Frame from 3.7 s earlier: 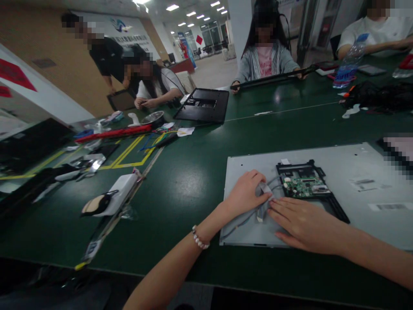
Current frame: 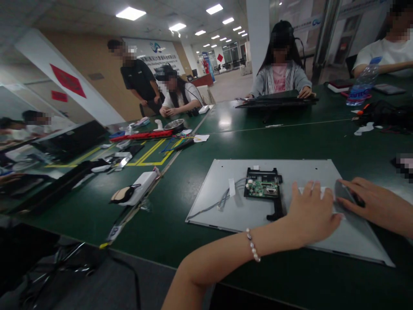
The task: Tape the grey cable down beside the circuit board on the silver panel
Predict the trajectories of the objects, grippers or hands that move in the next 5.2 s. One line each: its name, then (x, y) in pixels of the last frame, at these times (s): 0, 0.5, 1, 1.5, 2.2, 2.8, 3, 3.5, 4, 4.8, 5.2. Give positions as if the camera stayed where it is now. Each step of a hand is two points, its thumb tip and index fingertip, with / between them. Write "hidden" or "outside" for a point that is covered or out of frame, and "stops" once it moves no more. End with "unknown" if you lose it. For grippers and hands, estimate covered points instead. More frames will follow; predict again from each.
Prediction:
silver panel: (277, 207) (253, 198) (231, 190) (214, 186) (209, 184) stops
circuit board in black bracket: (263, 185) (263, 185) (263, 185) (263, 185) (263, 185) (201, 168) (199, 164) (198, 162) (195, 161) stops
white tape strip: (232, 188) (232, 188) (232, 188) (232, 188) (232, 188) (232, 188) (232, 188) (232, 188) (232, 188) (192, 173) (177, 168)
white tape strip: (256, 168) (256, 168) (256, 168) (256, 168) (256, 168) hidden hidden hidden (195, 150) (183, 159) (199, 151)
left hand: (299, 215)/(286, 193) (279, 206)/(264, 185) (241, 196)/(235, 181) (216, 188)/(218, 184) (200, 180)/(201, 175) (177, 169)/(167, 168) (174, 166)/(165, 166) (172, 163)/(162, 165) (160, 158)/(162, 158) (146, 162)/(147, 160) (140, 171)/(141, 170)
right hand: (296, 202)/(294, 187) (287, 215)/(275, 193) (249, 218)/(238, 195) (223, 212)/(217, 190) (207, 208)/(206, 189) (209, 205)/(207, 189) stops

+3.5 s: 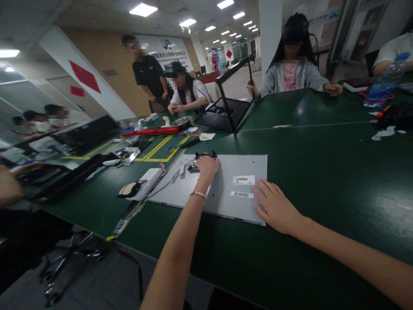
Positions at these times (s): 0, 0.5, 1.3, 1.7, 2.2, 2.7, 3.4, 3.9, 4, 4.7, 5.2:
silver panel: (215, 185) (215, 184) (215, 184) (215, 184) (215, 184) (215, 184) (216, 193) (226, 196) (230, 197) (254, 204) (329, 221)
white tape strip: (183, 172) (183, 172) (182, 168) (182, 167) (193, 142) (198, 153) stops
white tape strip: hidden (201, 150) (188, 159) (205, 152) stops
left hand: (176, 162)/(167, 163) (165, 157)/(167, 156) (151, 160)/(152, 157) (145, 169)/(146, 168) (152, 150)/(152, 149) (154, 152)/(149, 147) (137, 175)/(135, 174) unknown
right hand: (214, 208)/(212, 191) (213, 207)/(212, 190) (214, 207)/(211, 190) (215, 207)/(212, 191) (214, 207)/(211, 191) (213, 207)/(211, 191) (216, 220)/(214, 199) (261, 187)/(249, 179) (275, 184)/(259, 180) (322, 184)/(296, 183) (313, 174)/(297, 172)

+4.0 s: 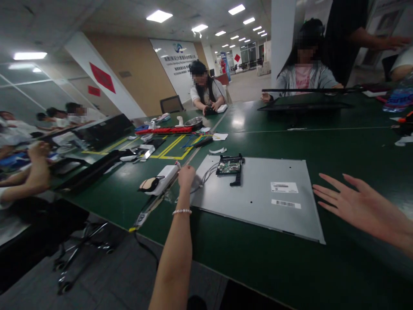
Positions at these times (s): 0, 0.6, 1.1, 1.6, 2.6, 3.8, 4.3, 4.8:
silver panel: (254, 194) (281, 202) (363, 223) stops
circuit board in black bracket: (230, 166) (230, 166) (230, 166) (230, 166) (230, 166) (317, 181) (330, 188) (352, 204)
left hand: (156, 174)/(156, 173) (169, 170)/(170, 176) (179, 166)/(178, 164) (185, 165)/(184, 165) (203, 170)/(203, 168) (246, 190)/(243, 159) (256, 195)/(255, 163) (273, 207)/(271, 172)
right hand: (301, 183)/(280, 180) (352, 185)/(320, 185) (343, 174)/(320, 173) (369, 179)/(341, 176) (372, 191)/(366, 178) unknown

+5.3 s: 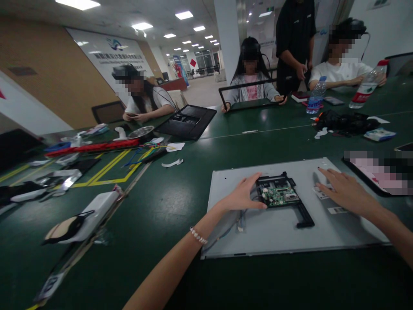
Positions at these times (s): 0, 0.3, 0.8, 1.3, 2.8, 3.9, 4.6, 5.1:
white tape strip: (171, 164) (171, 164) (171, 164) (170, 163) (185, 177) (188, 181) stops
white tape strip: (179, 162) (179, 162) (179, 162) (179, 159) hidden (274, 176) stops
left hand: (226, 211)/(221, 176) (225, 212)/(221, 176) (174, 170)/(173, 159) (146, 166)/(143, 162) (160, 181)/(161, 182) (236, 179)/(236, 181) stops

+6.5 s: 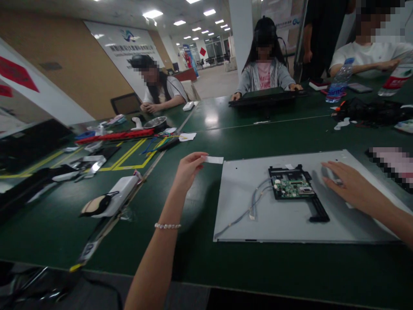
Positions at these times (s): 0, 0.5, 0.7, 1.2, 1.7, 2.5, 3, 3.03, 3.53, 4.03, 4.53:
silver panel: (303, 196) (303, 196) (303, 196) (303, 196) (303, 196) (303, 196) (303, 199) (304, 199) (280, 198) (254, 195) (234, 191)
white tape strip: (214, 159) (259, 197) (258, 197) (257, 195) (259, 198) (265, 196) (171, 171) stops
left hand: (168, 163)/(169, 160) (209, 190)/(214, 189) (209, 190)/(213, 185) (215, 197)/(218, 196) (217, 201)/(216, 197) (223, 200)/(222, 187) (268, 208)/(270, 197) (275, 211)/(277, 199) (312, 225)/(289, 188) (280, 216)/(267, 187) (254, 209)/(243, 188)
right hand: (282, 183)/(278, 169) (279, 183)/(274, 167) (269, 186)/(261, 166) (232, 224)/(217, 207) (229, 238)/(218, 215) (321, 191)/(313, 176) (316, 206)/(312, 185) (314, 207)/(311, 185) (299, 216)/(293, 190) (283, 228)/(268, 202) (254, 229)/(243, 198)

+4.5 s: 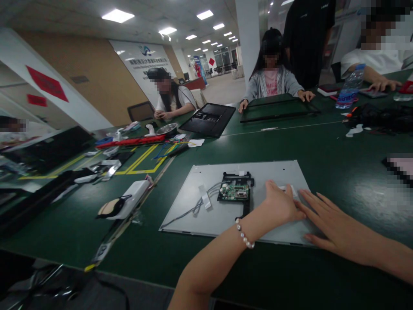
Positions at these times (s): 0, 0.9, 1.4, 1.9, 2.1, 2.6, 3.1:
silver panel: (243, 200) (218, 190) (210, 188) stops
circuit board in black bracket: (235, 189) (235, 189) (235, 189) (207, 176) (204, 172) (201, 168) (202, 167)
right hand: (265, 240)/(252, 207) (221, 223)/(218, 196) (211, 214)/(209, 194) unknown

